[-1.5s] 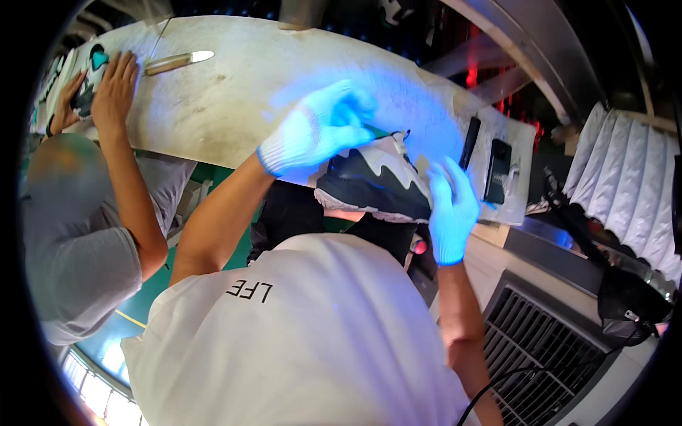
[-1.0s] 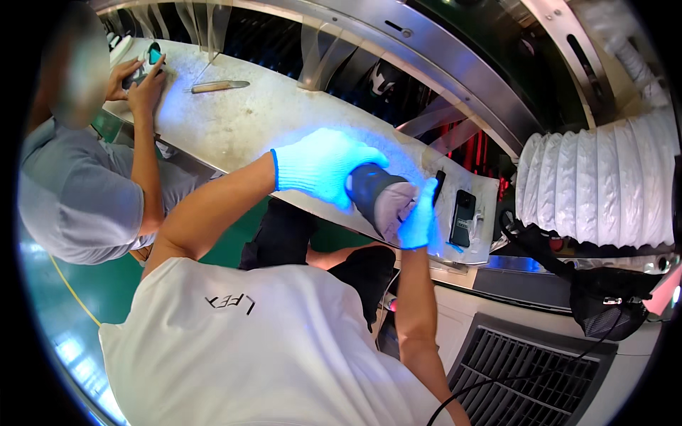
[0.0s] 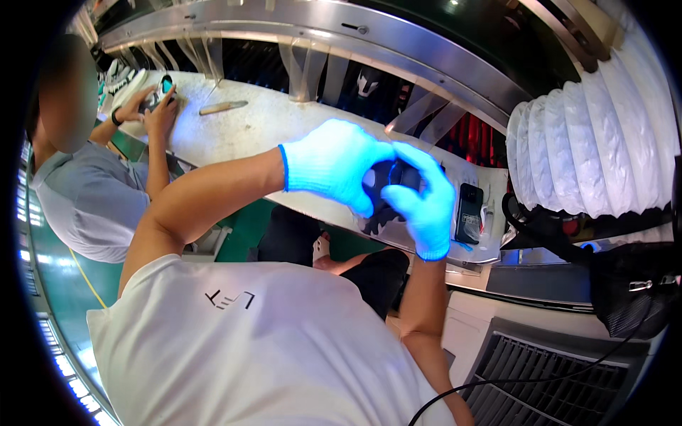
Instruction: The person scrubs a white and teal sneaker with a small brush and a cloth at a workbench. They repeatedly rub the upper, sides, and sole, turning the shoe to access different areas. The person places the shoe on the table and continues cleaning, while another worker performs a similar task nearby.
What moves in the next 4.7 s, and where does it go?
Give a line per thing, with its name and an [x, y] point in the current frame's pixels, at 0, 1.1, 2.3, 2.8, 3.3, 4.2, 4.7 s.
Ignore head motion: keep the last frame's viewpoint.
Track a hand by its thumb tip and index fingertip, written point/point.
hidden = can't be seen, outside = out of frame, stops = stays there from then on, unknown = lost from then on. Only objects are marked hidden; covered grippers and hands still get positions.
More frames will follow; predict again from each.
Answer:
white, black and teal sneaker with pink sole: [388, 190] [313, 252] [311, 253] [310, 247] [342, 230] [352, 237] [327, 209]
left hand: [366, 206]/[386, 164] [310, 290]/[306, 251] [299, 284]/[288, 260] [306, 279]/[316, 222] [335, 281]/[345, 192] [345, 285]/[353, 242] [331, 254]/[318, 183]
right hand: [384, 193]/[399, 152] [307, 284]/[322, 263] [300, 285]/[312, 258] [296, 274]/[330, 230] [319, 292]/[377, 199] [323, 293]/[385, 232] [301, 246]/[363, 190]

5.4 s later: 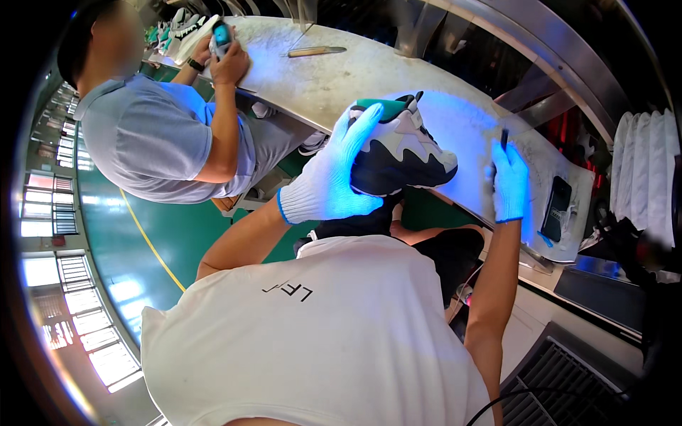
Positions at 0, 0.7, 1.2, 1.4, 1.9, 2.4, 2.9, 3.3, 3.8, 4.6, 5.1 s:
white, black and teal sneaker with pink sole: [400, 149] [400, 139] [396, 140] [395, 139] [391, 137] [380, 139] [399, 133] [406, 129] [452, 158] [458, 172] [462, 171]
black-handled scraper knife: [504, 147] [443, 131] [436, 143] [437, 142] [441, 143] [434, 122] [503, 140] [497, 185] [507, 166] [497, 176] [501, 188]
left hand: [377, 200]/[381, 106] [388, 198]/[401, 109] [388, 195]/[403, 121] [387, 194]/[399, 124] [383, 190]/[393, 123] [380, 191]/[389, 128] [368, 160]/[373, 114] [455, 178]/[465, 139] [402, 167]/[435, 123] [445, 204]/[471, 154] [439, 201]/[467, 157]
right hand: [494, 149]/[501, 141] [493, 94]/[471, 100] [486, 103]/[471, 113] [491, 106]/[474, 111] [486, 101]/[470, 111] [443, 73]/[436, 90] [490, 113]/[491, 121] [495, 160]/[494, 164] [489, 149]/[490, 145] [520, 144]/[507, 156] [530, 164]/[517, 175]

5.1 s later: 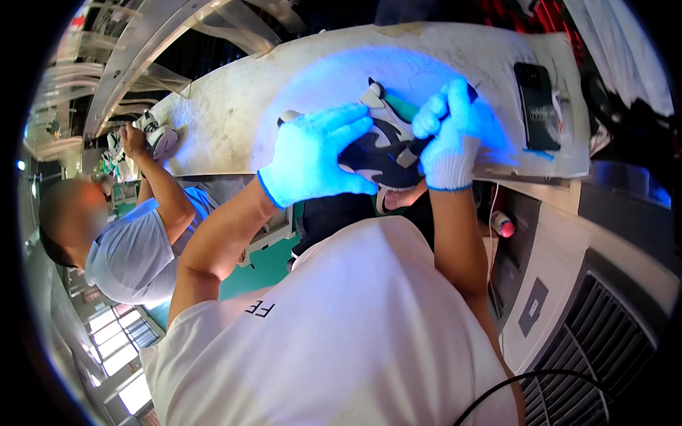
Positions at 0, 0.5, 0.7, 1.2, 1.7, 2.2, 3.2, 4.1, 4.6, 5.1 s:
white, black and teal sneaker with pink sole: [371, 141] [379, 141] [377, 140] [375, 141] [367, 155] [358, 138] [355, 146] [349, 155] [346, 150] [341, 126]
black-handled scraper knife: [435, 128] [440, 134] [440, 132] [416, 105] [423, 176] [416, 155] [420, 162] [412, 151] [414, 146] [407, 126]
left hand: [364, 188]/[365, 123] [373, 192]/[399, 131] [372, 194]/[397, 135] [369, 183]/[394, 106] [366, 204]/[347, 108] [368, 170]/[306, 84] [370, 177]/[303, 100] [371, 182]/[330, 128] [366, 180]/[321, 120] [363, 158]/[309, 76]
right hand: [455, 76]/[443, 102] [482, 97]/[455, 103] [488, 90]/[464, 100] [413, 54]/[410, 66] [385, 199]/[426, 120] [387, 184]/[401, 120] [421, 114]/[409, 123] [402, 118]/[396, 133] [408, 107]/[399, 121] [395, 92]/[395, 106]

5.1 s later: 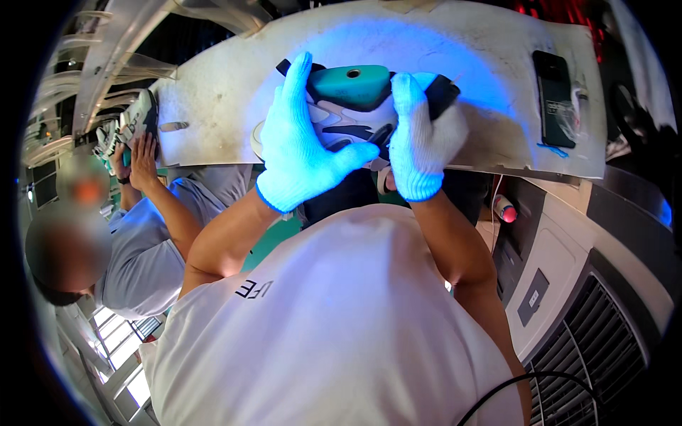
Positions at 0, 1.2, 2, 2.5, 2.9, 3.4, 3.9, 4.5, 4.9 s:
white, black and teal sneaker with pink sole: [343, 112] [349, 122] [359, 162] [354, 166] [356, 166] [350, 169] [339, 157] [350, 155] [365, 172]
black-handled scraper knife: [421, 115] [476, 80] [450, 117] [408, 98] [405, 106] [310, 103] [443, 68] stops
left hand: [367, 146]/[305, 56] [359, 147]/[295, 58] [355, 185]/[351, 175] [354, 184]/[351, 179] [364, 185]/[354, 185] [376, 182]/[359, 188] [372, 189]/[369, 168] [307, 166]/[283, 105] [332, 189]/[295, 134]
right hand: [407, 75]/[405, 90] [474, 30]/[461, 51] [419, 93]/[415, 104] [377, 98]/[377, 102] [373, 106]/[377, 116] [294, 117]/[313, 104] [433, 129]/[443, 63] [399, 193]/[407, 124] [412, 178]/[417, 134]

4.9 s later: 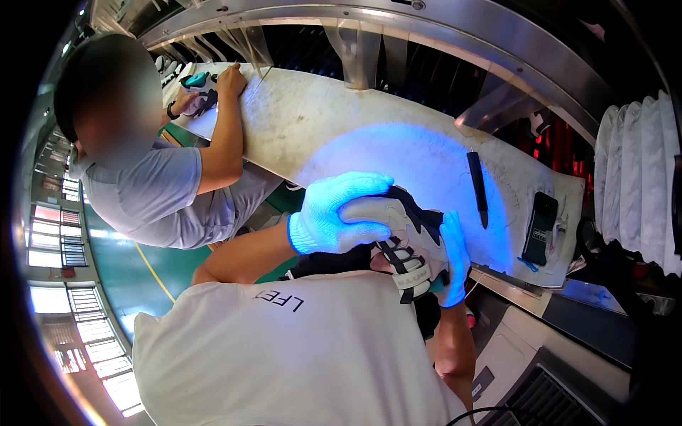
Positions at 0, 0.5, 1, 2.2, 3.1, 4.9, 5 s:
white, black and teal sneaker with pink sole: [401, 234] [404, 227] [429, 223] [455, 239] [382, 179] [444, 256] [444, 256]
left hand: [381, 234]/[383, 183] [369, 225]/[391, 180] [410, 277]/[430, 215] [454, 283]/[467, 256] [348, 210]/[357, 158] outside outside
right hand: [422, 255]/[441, 224] [421, 253]/[440, 222] [473, 213]/[480, 194] [445, 297]/[454, 272] [440, 163]/[444, 157] [458, 181]/[473, 172] [452, 178]/[467, 169]

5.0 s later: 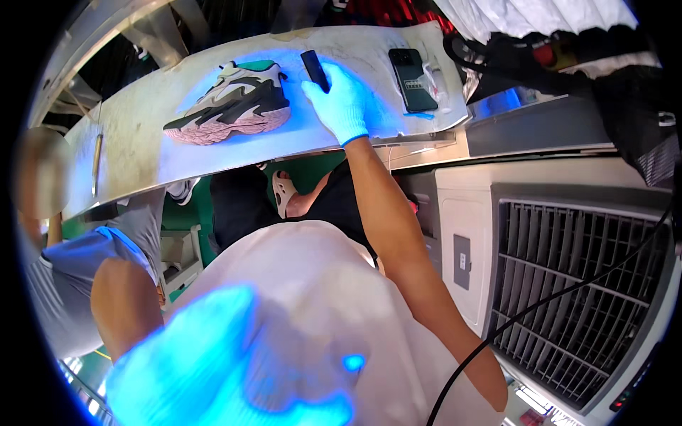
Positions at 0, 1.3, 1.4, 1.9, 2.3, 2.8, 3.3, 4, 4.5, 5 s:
white, black and teal sneaker with pink sole: [233, 105] [252, 90] [253, 90] [256, 90] [249, 105] hidden hidden hidden hidden hidden
black-handled scraper knife: [320, 80] [312, 142] [312, 142] [356, 98] [362, 109] stops
white, black and teal sneaker without outsole: hidden hidden hidden hidden hidden hidden hidden [293, 12] [239, 71] [228, 77]
left hand: [341, 363]/[328, 359] [232, 126]/[230, 73] [233, 126]/[229, 74] [238, 124]/[232, 79] [225, 143]/[204, 98] [256, 164]/[244, 131] [257, 47]/[253, 28] outside [300, 157]/[286, 103] [290, 122]/[286, 113]
right hand: [304, 84]/[316, 70] [299, 132]/[308, 138] [298, 130]/[306, 136] [343, 96]/[357, 82] [276, 122]/[271, 95] unknown

